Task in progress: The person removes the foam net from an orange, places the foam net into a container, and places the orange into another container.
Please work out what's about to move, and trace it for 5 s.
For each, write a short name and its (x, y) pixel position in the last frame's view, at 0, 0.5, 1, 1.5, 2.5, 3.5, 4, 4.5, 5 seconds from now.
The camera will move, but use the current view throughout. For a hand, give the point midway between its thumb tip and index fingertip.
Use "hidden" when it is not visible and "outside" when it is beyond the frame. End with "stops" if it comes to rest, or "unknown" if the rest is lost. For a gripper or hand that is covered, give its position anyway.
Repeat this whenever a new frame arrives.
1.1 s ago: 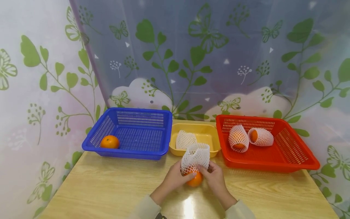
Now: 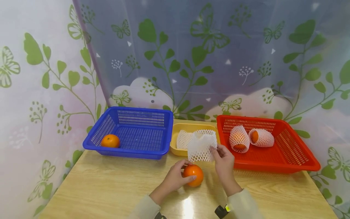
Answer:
orange: (193, 176) (193, 177) (192, 178) (191, 178) (191, 180) (180, 190) (167, 171) (142, 133) (123, 123)
white foam net: (202, 146) (200, 133) (199, 133) (198, 136) (198, 136) (202, 138) stops
left hand: (193, 167) (194, 170) (193, 170) (193, 170) (192, 173) (182, 183) (169, 163) (141, 126) (121, 118)
right hand: (210, 144) (208, 133) (207, 131) (207, 133) (197, 130) (169, 142) stops

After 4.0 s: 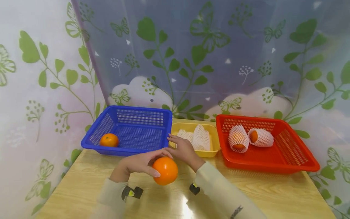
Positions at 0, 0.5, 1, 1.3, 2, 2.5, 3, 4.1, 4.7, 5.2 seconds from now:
orange: (165, 171) (140, 133) (121, 123) (122, 123) (126, 135) (126, 139) (128, 141) (126, 144) stops
left hand: (167, 163) (140, 126) (120, 117) (125, 118) (132, 131) (134, 135) (134, 136) (134, 129) (140, 123) (164, 126)
right hand: (167, 141) (166, 141) (166, 141) (166, 141) (166, 141) (166, 142) (165, 142) (166, 141) (182, 131) (209, 123)

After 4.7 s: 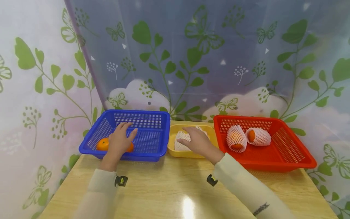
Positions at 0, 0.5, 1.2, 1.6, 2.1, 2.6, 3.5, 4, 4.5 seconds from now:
orange: (236, 141) (236, 141) (236, 141) (236, 141) (235, 142) (235, 141) (234, 140) (231, 135) (229, 134)
white foam net: (236, 138) (236, 138) (236, 138) (236, 138) (234, 139) (235, 138) (233, 138) (230, 135) (229, 133)
left hand: (137, 126) (162, 128) (202, 140) (215, 145) (222, 150) (224, 152) (223, 153) (223, 152) (221, 148)
right hand: (181, 133) (207, 123) (226, 131) (227, 132) (231, 136) (234, 134) (232, 132) (230, 131) (228, 129)

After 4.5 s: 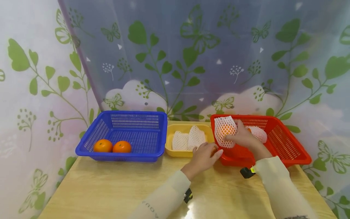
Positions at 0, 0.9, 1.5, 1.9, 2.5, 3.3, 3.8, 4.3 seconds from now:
orange: (226, 132) (196, 146) (188, 165) (187, 173) (187, 175) (186, 178) stops
white foam net: (225, 131) (196, 144) (188, 166) (188, 175) stops
left hand: (218, 147) (191, 140) (183, 160) (184, 169) (184, 170) (185, 170) (185, 165) (185, 165)
right hand: (225, 128) (199, 141) (189, 160) (188, 168) (188, 169) (188, 167) (189, 165) (189, 164)

